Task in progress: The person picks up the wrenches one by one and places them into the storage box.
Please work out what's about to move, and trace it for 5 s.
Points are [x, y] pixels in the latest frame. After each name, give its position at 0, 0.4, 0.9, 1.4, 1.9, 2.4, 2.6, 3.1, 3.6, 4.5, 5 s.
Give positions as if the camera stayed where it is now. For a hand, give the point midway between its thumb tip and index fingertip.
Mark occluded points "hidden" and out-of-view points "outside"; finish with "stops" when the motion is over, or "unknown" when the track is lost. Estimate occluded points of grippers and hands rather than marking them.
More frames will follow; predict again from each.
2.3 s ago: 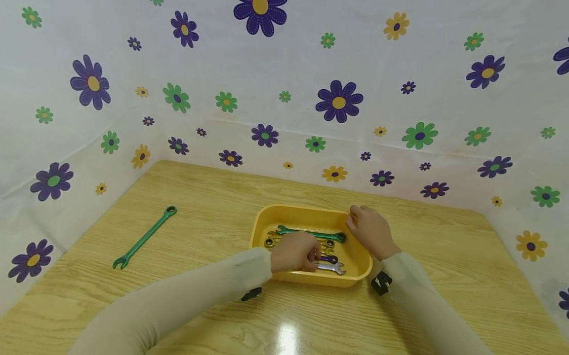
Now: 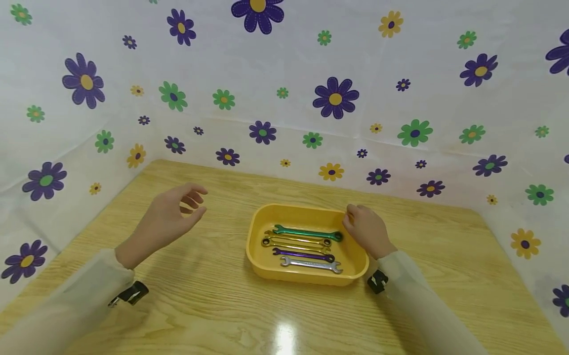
left hand: [203, 201] [175, 200] [157, 203] [153, 212] [151, 221] [153, 225] [152, 226] stops

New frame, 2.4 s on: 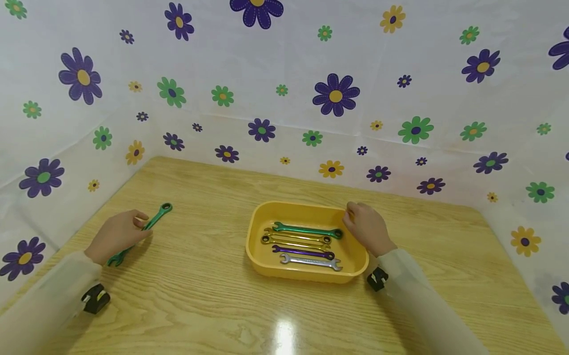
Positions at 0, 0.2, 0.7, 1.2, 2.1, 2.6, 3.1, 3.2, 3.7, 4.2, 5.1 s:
green ratcheting combination wrench: [142, 234] [142, 234] [141, 233] [142, 233] [143, 226] [141, 227] [141, 230] [139, 229] [140, 225] [141, 223] [144, 218]

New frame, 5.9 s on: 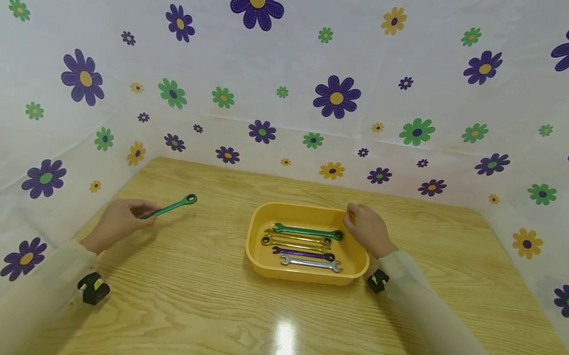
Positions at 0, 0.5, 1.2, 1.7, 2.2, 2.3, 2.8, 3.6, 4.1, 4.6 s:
green ratcheting combination wrench: [154, 214] [175, 212] [216, 210] [241, 210] [270, 216] [276, 217] [298, 226] [309, 245] [309, 251] [309, 258]
left hand: [158, 213] [178, 211] [212, 210] [235, 211] [259, 218] [265, 219] [284, 227] [297, 244] [298, 250] [298, 257]

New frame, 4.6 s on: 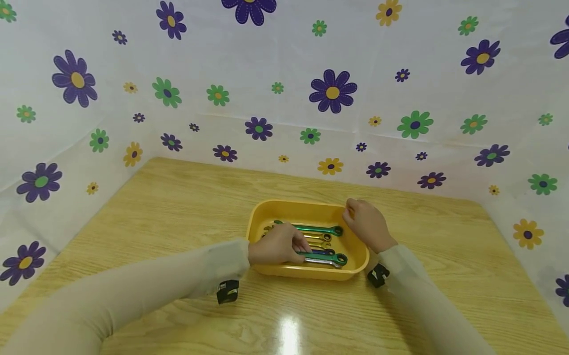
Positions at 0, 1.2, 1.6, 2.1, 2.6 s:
green ratcheting combination wrench: [308, 255] [307, 263] [306, 267] [306, 267] hidden

